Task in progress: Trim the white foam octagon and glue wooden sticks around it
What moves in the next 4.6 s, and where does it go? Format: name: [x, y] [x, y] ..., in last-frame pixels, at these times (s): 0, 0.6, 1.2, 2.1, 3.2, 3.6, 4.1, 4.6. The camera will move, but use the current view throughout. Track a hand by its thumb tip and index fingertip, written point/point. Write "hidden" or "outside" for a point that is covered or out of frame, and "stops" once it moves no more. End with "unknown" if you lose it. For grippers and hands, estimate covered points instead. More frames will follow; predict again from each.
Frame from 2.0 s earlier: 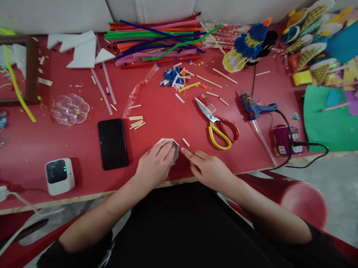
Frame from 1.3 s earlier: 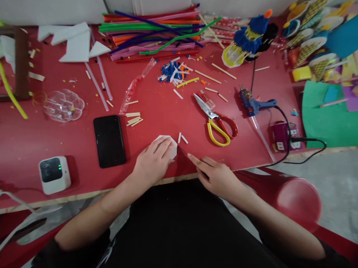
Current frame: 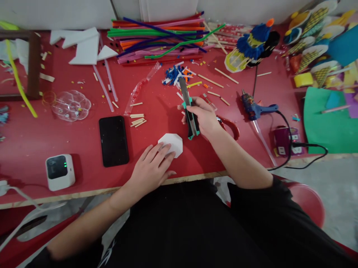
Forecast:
black and green utility knife: [189, 110] [185, 97] [196, 134] [196, 155] [194, 154] [194, 155] stops
left hand: [172, 171]/[174, 155] [166, 160]/[170, 156] [163, 159]/[166, 152] [175, 156]/[178, 143] [174, 157]/[178, 142] [174, 156]/[179, 142] [171, 156]/[178, 143] [174, 156]/[178, 142]
right hand: [186, 108]/[187, 103] [175, 94]/[177, 95] [193, 137]/[187, 125] [196, 157]/[183, 144] [197, 159]/[181, 147] [197, 159]/[183, 144] [193, 157]/[180, 144] [197, 160]/[182, 145]

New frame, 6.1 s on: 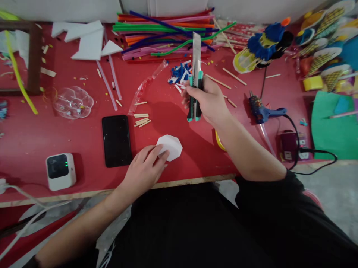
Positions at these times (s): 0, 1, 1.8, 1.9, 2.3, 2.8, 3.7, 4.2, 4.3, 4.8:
black and green utility knife: [196, 80] [204, 149] [199, 154] [198, 154] [197, 156] [197, 158] [195, 161] stops
left hand: [163, 163]/[166, 154] [173, 157]/[179, 149] [171, 158]/[169, 152] [174, 159]/[173, 153] [176, 153]/[179, 142] stops
right hand: [185, 89]/[186, 86] [202, 152]/[192, 136] [198, 157]/[186, 140] [197, 157]/[185, 140] [196, 157]/[182, 141] [196, 158]/[183, 143] [194, 161]/[183, 145] [194, 161]/[184, 145] [194, 161]/[184, 145] [192, 163]/[183, 145]

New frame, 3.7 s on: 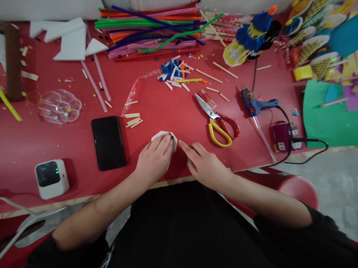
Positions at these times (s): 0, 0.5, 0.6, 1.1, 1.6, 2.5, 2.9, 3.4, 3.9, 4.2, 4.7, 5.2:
white foam octagon: [164, 143] [164, 143] [164, 143] [165, 142] [165, 143] [164, 143] [164, 142] [165, 143] [165, 143] [164, 143] [157, 140] [157, 122]
black and green utility knife: [190, 159] [190, 158] [190, 159] [190, 159] [189, 160] [189, 158] [187, 156] [187, 162] [195, 170] [199, 146] [193, 135] [196, 140]
thin white foam sliver: hidden hidden hidden hidden hidden hidden hidden hidden [175, 136] [175, 136] [172, 134] [172, 84]
left hand: [169, 151]/[174, 139] [170, 151]/[173, 139] [170, 151]/[173, 139] [169, 151]/[172, 139] [171, 150]/[174, 139] [171, 150]/[172, 139] [168, 151]/[174, 140] [171, 152]/[174, 140] [171, 151]/[174, 140] [170, 150]/[170, 139] [165, 152]/[154, 128] [161, 137]/[155, 120]
right hand: [189, 159]/[178, 143] [190, 159]/[178, 144] [189, 159]/[179, 143] [188, 161]/[178, 144] [188, 160]/[179, 145] [188, 160]/[179, 143] [188, 159]/[175, 146] [190, 165]/[176, 150] [197, 173]/[187, 155] [201, 151]/[195, 135] [177, 134]/[178, 135] [175, 93]/[175, 95]

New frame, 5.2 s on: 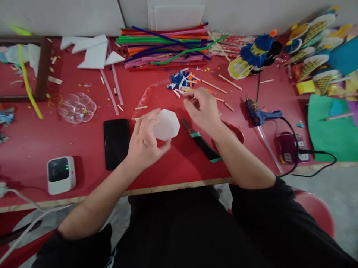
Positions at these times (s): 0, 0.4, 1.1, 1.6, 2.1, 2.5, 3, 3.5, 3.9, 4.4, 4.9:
white foam octagon: [166, 125] [180, 115] [174, 118] [176, 116] [175, 116] [171, 130] [168, 144] stops
black and green utility knife: [202, 144] [202, 144] [202, 144] [202, 144] [202, 144] [202, 144] [198, 140] [197, 151] stops
left hand: [168, 140]/[165, 122] [179, 142]/[154, 110] [161, 126]/[158, 112] [174, 138]/[158, 105] [173, 137]/[156, 106] [172, 152]/[160, 121] [167, 158]/[167, 146] [173, 154]/[179, 143] stops
right hand: [183, 100]/[182, 102] [187, 123]/[187, 122] [187, 129]/[186, 108] [189, 129]/[190, 105] [196, 122]/[194, 111] [184, 128]/[186, 133] [193, 143]/[196, 129] [193, 153]/[187, 140] [191, 152]/[182, 140] [193, 151]/[183, 139] [193, 151]/[180, 141]

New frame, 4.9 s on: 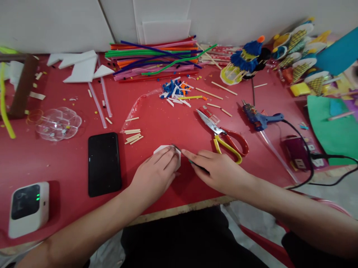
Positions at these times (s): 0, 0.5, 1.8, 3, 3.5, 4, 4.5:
white foam octagon: [167, 158] [167, 157] [167, 149] [163, 143] [163, 153] [167, 158] [167, 157]
black and green utility knife: [199, 167] [198, 168] [198, 138] [198, 146] [196, 143] [197, 167] [194, 169]
thin white foam sliver: hidden hidden [188, 150] [179, 105] hidden hidden hidden
left hand: [173, 170]/[180, 157] [171, 169]/[180, 157] [167, 162]/[163, 137] [165, 158]/[155, 131] [173, 168]/[168, 150] [172, 172]/[179, 160] [172, 171]/[180, 158]
right hand: [194, 165]/[178, 154] [192, 167]/[178, 155] [193, 138]/[189, 128] [183, 109]/[179, 112] [187, 136]/[192, 126] [193, 162]/[182, 147] [191, 166]/[178, 151]

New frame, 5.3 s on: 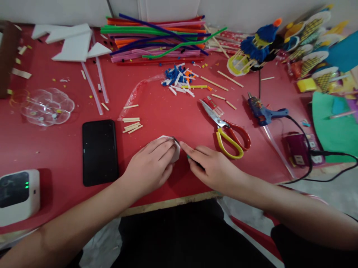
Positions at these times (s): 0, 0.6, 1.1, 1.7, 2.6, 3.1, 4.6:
black and green utility knife: [196, 162] [194, 161] [195, 163] [205, 174] [195, 161] [197, 167] [190, 108]
thin white foam sliver: hidden hidden hidden [179, 143] [179, 143] [179, 143] [179, 104]
left hand: [171, 162]/[180, 150] [170, 162]/[180, 150] [168, 163]/[177, 148] [172, 162]/[178, 149] [170, 165]/[177, 150] [171, 164]/[177, 151] [165, 167]/[170, 145]
right hand: [191, 160]/[178, 145] [190, 160]/[177, 144] [189, 160]/[177, 144] [201, 172]/[188, 155] [189, 160]/[174, 145] [191, 165]/[177, 151] [184, 105]/[183, 103]

